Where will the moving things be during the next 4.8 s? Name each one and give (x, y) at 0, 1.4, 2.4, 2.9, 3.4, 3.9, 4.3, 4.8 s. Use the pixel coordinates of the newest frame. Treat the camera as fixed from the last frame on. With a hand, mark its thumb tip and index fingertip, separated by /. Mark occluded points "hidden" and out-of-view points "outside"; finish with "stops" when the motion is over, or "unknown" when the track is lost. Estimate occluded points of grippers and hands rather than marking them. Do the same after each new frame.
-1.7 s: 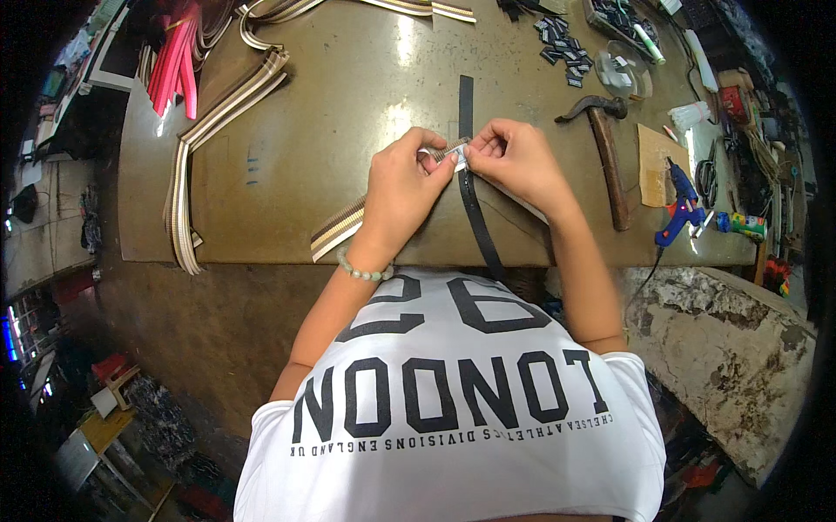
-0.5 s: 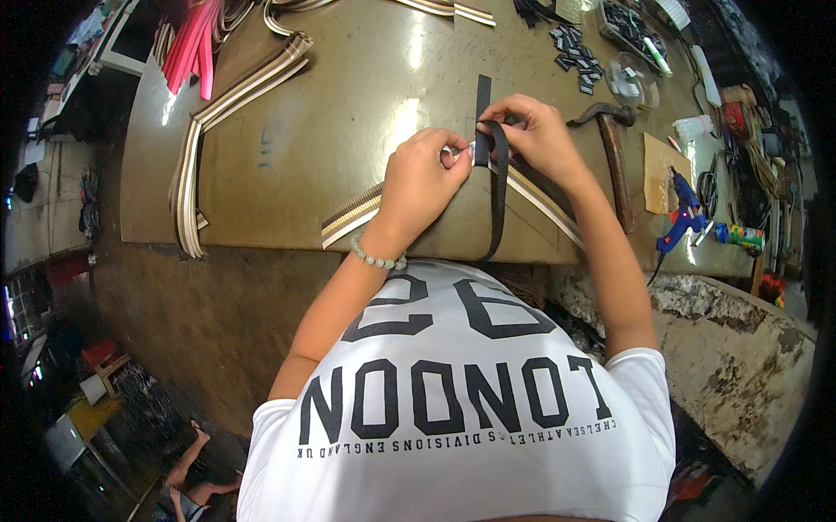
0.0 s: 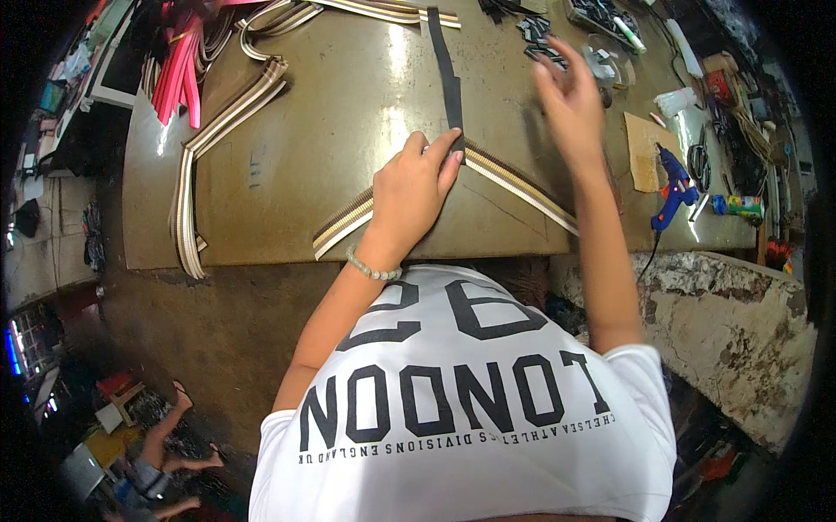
brown and cream striped V-shaped strap: (462, 151) (456, 147) outside stops
black ribbon strip: (452, 94) (453, 82) outside stops
black ribbon strip: hidden hidden hidden outside (472, 123) (417, 133) stops
left hand: (459, 157)/(455, 134) (440, 167)/(432, 148) outside outside (436, 208)/(429, 206) (420, 237)/(414, 216) (421, 219)/(419, 173) (426, 224)/(423, 180)
right hand: (536, 78)/(552, 50) (606, 162)/(622, 163) (596, 155)/(611, 157) (592, 148)/(615, 141) (499, 67)/(485, 64) (402, 47)/(423, 42) (649, 177)/(661, 200) (452, 164)/(426, 137)

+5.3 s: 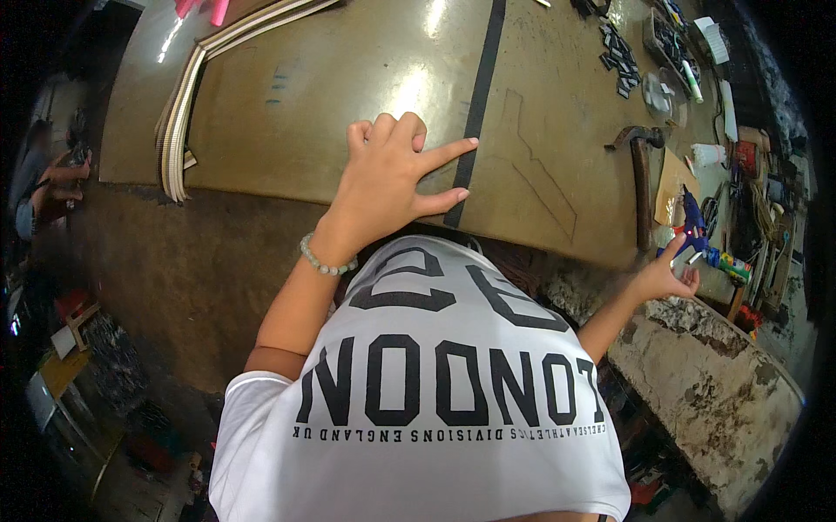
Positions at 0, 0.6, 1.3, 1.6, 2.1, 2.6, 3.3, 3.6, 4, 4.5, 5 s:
blue hot glue gun: (692, 228) (559, 123) (552, 115) (699, 199) (690, 215) (690, 215) (690, 215) (690, 215) (690, 215) (698, 208) (568, 97)
brown and cream striped V-shaped strap: hidden hidden hidden hidden (210, 46) (655, 91) (485, 101) (478, 101) (476, 99) (473, 96) (478, 102)
left hand: (459, 194)/(472, 147) (458, 198)/(470, 153) (463, 199)/(471, 143) (272, 58)/(264, 46) (216, 41)/(199, 45) (585, 87)/(585, 50) (474, 96)/(450, 88) (466, 96)/(455, 82) (455, 116)/(457, 103) (454, 118)/(462, 106) (459, 120)/(461, 96)
right hand: (679, 233)/(694, 260) (553, 141)/(584, 113) (559, 125)/(579, 94) (690, 193)/(698, 205) (645, 190)/(646, 184) (604, 90)/(625, 56) (494, 108)/(501, 97) (490, 111)/(486, 95) (505, 133)/(514, 122) (686, 190)/(693, 202) (540, 105)/(568, 89)

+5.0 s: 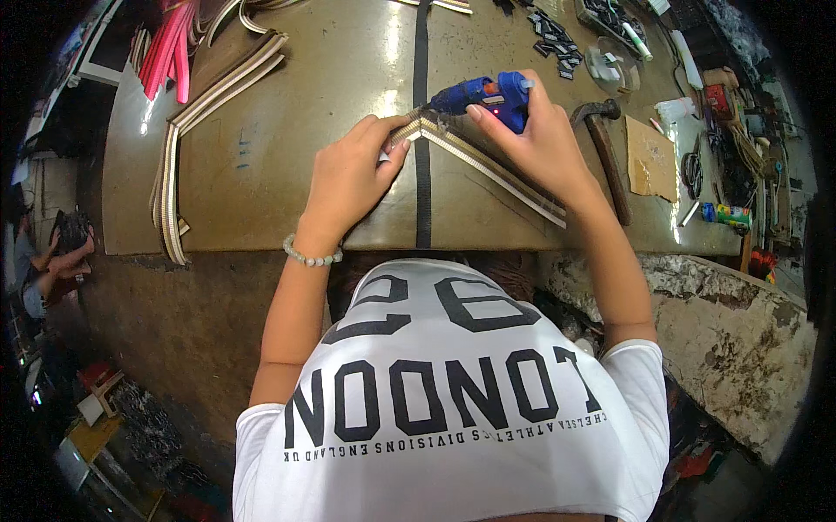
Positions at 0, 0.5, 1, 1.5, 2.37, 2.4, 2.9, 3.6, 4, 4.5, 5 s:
blue hot glue gun: (490, 98) (490, 144) (675, 198) stops
black ribbon strip: (422, 111) (422, 111) (422, 111) (422, 111) (422, 111) (422, 111) (422, 111) (422, 111) (436, 122) (434, 100) (432, 86)
brown and cream striped V-shaped strap: (422, 125) (422, 122) (417, 123) (407, 120) (443, 138) (441, 137) (429, 124) (432, 139) (433, 141) (436, 147) (434, 140)
small black and white label: hidden hidden hidden hidden (455, 168) (455, 162) (411, 104) (423, 142) stops
left hand: (407, 147)/(405, 124) (405, 145)/(404, 123) (403, 145)/(400, 123) (319, 201)/(313, 170) (427, 159)/(419, 137) (435, 158)/(427, 138) (403, 112)/(394, 117) (417, 146)/(407, 133) (419, 144)/(408, 127) (422, 150)/(417, 138) (434, 151)/(426, 125)
right hand: (474, 113)/(502, 89) (474, 163)/(499, 132) (669, 205)/(672, 221) (525, 49)/(531, 43) (472, 147)/(452, 120) (467, 149)/(448, 120) (484, 99)/(483, 87) (467, 216)/(458, 184) (435, 245)/(420, 212) (439, 131)/(435, 124) (454, 103)/(470, 99)

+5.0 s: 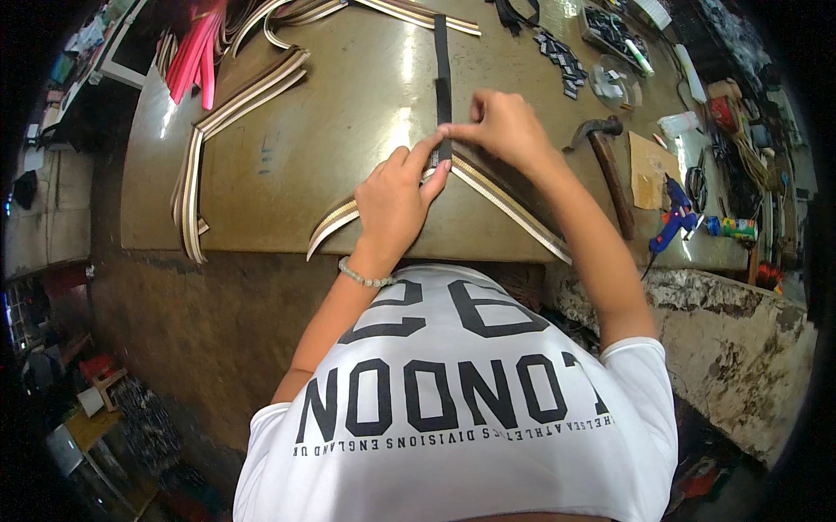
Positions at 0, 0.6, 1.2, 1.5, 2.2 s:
claw hammer with wooden handle: (607, 170) (607, 170) (502, 150) (507, 190) (609, 163)
black ribbon strip: (444, 104) (458, 101) (460, 93) (462, 100) (485, 85)
brown and cream striped V-shaped strap: (445, 155) (448, 159) (449, 158) (451, 157) (445, 113)
left hand: (445, 166)/(438, 141) (417, 175)/(419, 156) (422, 175)/(424, 157) (428, 181)/(423, 157) (465, 184)/(456, 188)
right hand: (464, 121)/(479, 118) (508, 175)/(510, 142) (510, 177)/(521, 186) (508, 206)/(529, 217) (444, 130)/(442, 143)

